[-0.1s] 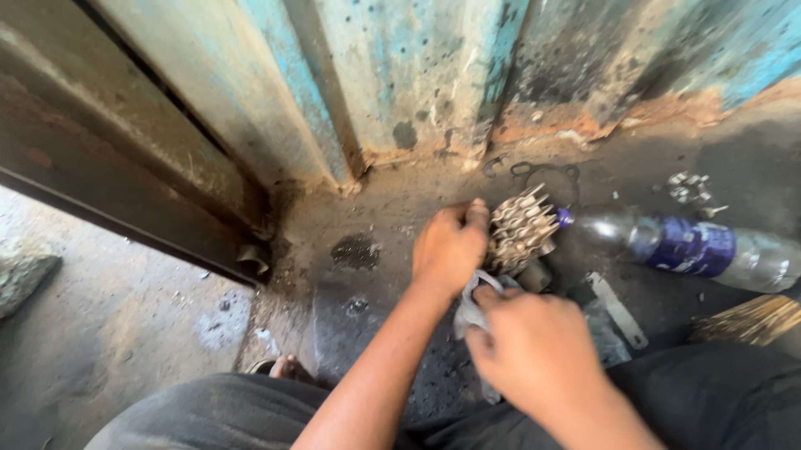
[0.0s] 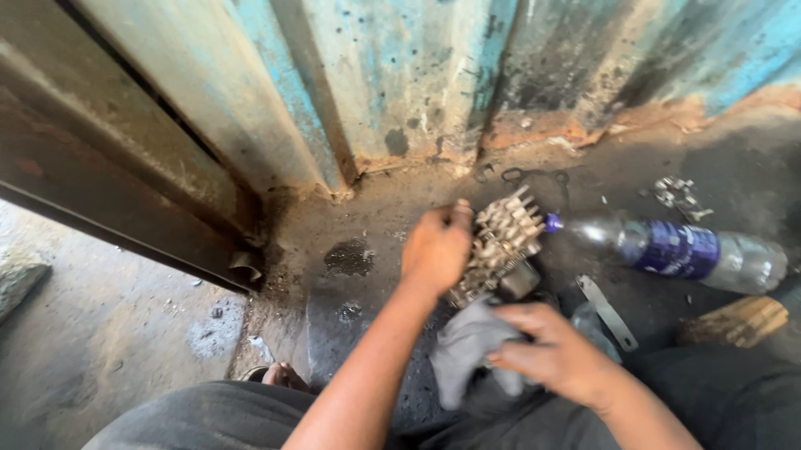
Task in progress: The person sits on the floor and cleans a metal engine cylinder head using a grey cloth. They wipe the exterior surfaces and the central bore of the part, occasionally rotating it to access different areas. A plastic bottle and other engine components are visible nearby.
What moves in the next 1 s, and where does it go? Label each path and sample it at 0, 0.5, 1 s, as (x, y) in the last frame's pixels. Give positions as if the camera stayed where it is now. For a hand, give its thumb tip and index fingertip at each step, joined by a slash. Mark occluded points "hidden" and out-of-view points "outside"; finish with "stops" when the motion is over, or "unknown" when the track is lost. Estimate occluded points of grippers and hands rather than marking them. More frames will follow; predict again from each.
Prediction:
grey cloth: (473, 350) (461, 350) (478, 307)
right hand: (487, 349)/(464, 330) (466, 376)/(459, 325) (465, 342)/(472, 290)

